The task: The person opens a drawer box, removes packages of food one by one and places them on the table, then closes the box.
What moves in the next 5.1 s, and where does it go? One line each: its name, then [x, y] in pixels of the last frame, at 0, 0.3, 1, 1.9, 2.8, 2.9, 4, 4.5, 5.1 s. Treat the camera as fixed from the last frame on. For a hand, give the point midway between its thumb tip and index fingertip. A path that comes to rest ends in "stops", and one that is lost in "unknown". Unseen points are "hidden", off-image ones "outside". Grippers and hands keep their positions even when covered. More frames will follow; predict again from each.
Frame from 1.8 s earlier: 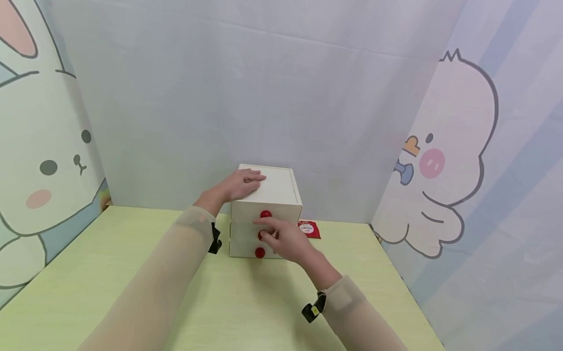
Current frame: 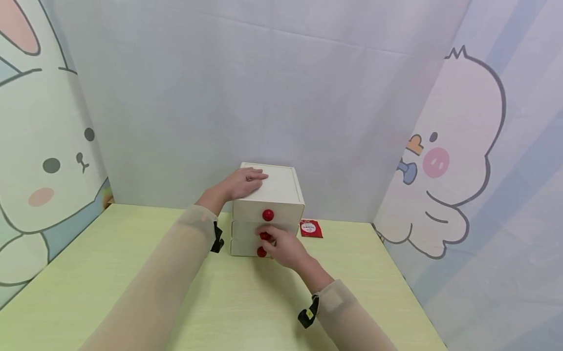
white drawer with red knob: [255, 234] [255, 234] [258, 238] [259, 244] [261, 252] [261, 253] [262, 266] [263, 272] [264, 280]
right hand: [258, 242] [257, 245] [256, 254] [257, 261] [257, 272] [257, 273] [258, 287] [258, 296] [259, 305]

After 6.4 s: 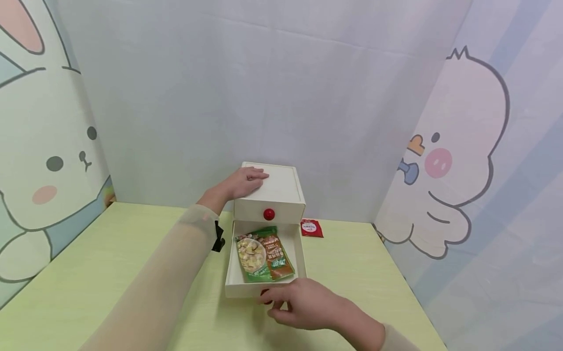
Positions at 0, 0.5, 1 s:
right hand: [263, 316] [265, 270] [261, 255]

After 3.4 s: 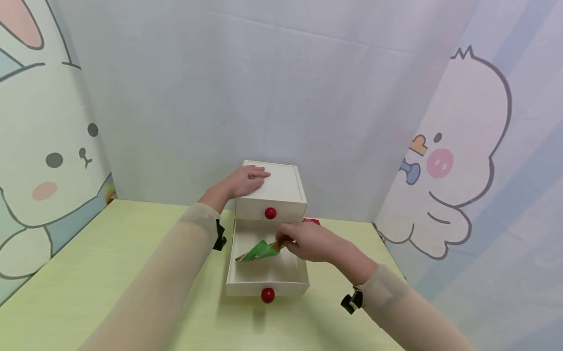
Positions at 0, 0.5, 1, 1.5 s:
green and orange food packet: [261, 251] [276, 250] [311, 237] [343, 231]
right hand: [280, 249] [298, 245] [335, 233] [365, 233]

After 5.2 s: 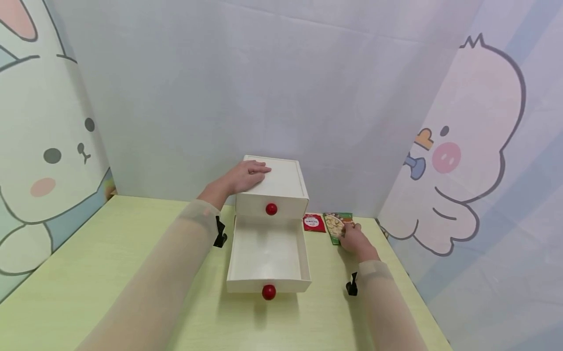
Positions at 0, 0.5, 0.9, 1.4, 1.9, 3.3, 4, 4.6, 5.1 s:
white drawer with red knob: [268, 258] [268, 258] [268, 258] [268, 258] [268, 258] [268, 258] [266, 255] [265, 250] [265, 247]
right hand: [345, 235] [344, 238] [343, 224] [324, 226] [300, 247] [263, 304] [259, 295] [259, 285] [259, 276]

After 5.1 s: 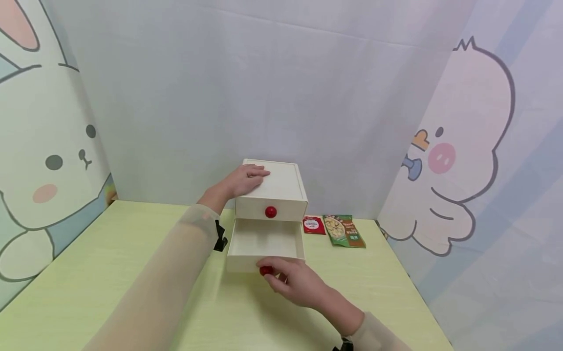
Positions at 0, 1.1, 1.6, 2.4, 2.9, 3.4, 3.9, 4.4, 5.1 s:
white drawer with red knob: [266, 248] [263, 238] [261, 234] [259, 231] [259, 230] [266, 229] stops
right hand: [260, 277] [260, 255] [260, 247] [261, 240] [261, 239] [261, 242] [261, 259] stops

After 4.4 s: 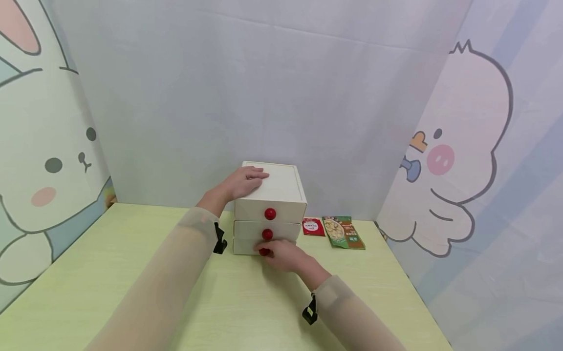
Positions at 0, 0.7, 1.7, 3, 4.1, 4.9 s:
white drawer with red knob: [256, 248] [257, 246] [257, 246] [258, 257] [259, 268] [258, 275]
right hand: [259, 258] [258, 259] [260, 258] [260, 279] [259, 299] [259, 316]

